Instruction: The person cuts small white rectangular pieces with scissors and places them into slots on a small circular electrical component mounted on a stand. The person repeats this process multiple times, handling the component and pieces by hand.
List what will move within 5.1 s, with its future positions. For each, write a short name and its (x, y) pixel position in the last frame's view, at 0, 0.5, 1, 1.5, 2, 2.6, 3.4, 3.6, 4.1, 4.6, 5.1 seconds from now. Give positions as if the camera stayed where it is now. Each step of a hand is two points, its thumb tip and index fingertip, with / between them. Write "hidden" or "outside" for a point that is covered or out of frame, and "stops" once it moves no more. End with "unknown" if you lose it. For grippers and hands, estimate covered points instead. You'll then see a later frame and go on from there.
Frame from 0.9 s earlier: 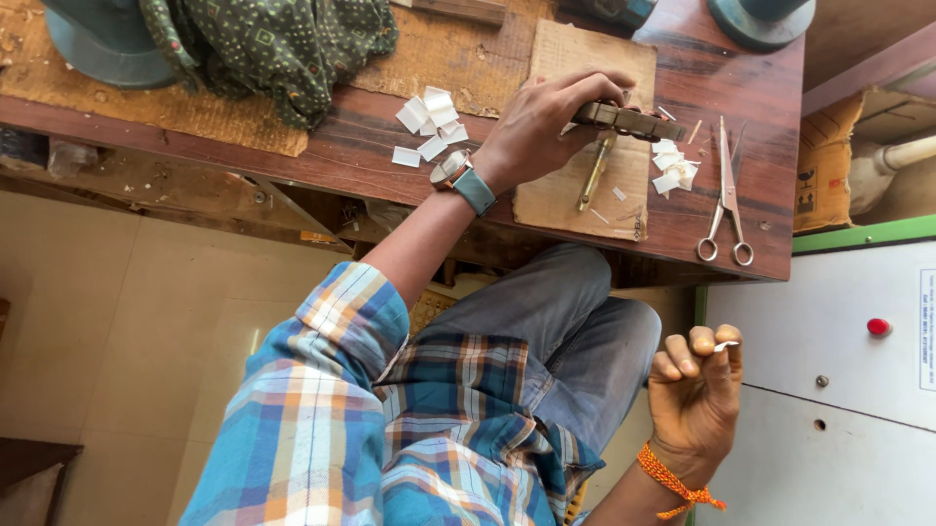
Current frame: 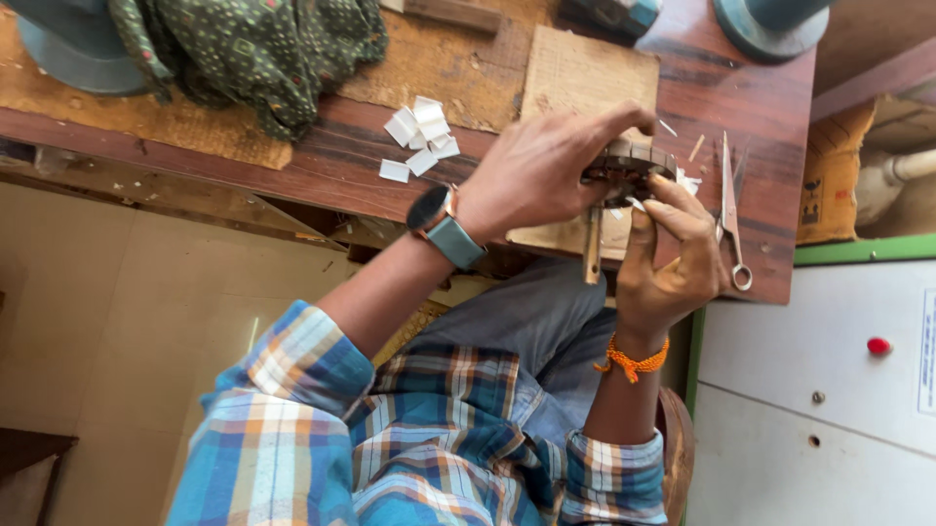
round slotted metal stator with shaft: (626, 169) (629, 173) (628, 190) (628, 182) (631, 180) (639, 187) (636, 178) (632, 185) (628, 189) (637, 192) (643, 189)
small white insulation piece: (636, 203) (637, 200) (646, 236) (654, 241) (649, 194) (664, 195) (652, 191) (651, 199) (639, 201) stops
left hand: (619, 182)/(637, 126) (629, 187)/(641, 142) (618, 200)/(640, 168) (630, 196)/(644, 157) (639, 196)/(647, 161) (638, 194)/(655, 159) (638, 196)/(636, 152) (638, 195)/(641, 161) (621, 206)/(632, 177) (621, 210)/(624, 189) (623, 205)/(624, 186)
right hand: (645, 204)/(661, 205) (641, 200)/(657, 201) (643, 234)/(664, 233) (650, 226)/(666, 229) (654, 196)/(674, 195) (666, 196)/(684, 182) (661, 194)/(674, 184) (655, 201)/(672, 191) (646, 207)/(661, 198) (656, 211)/(657, 197) (661, 214)/(655, 196)

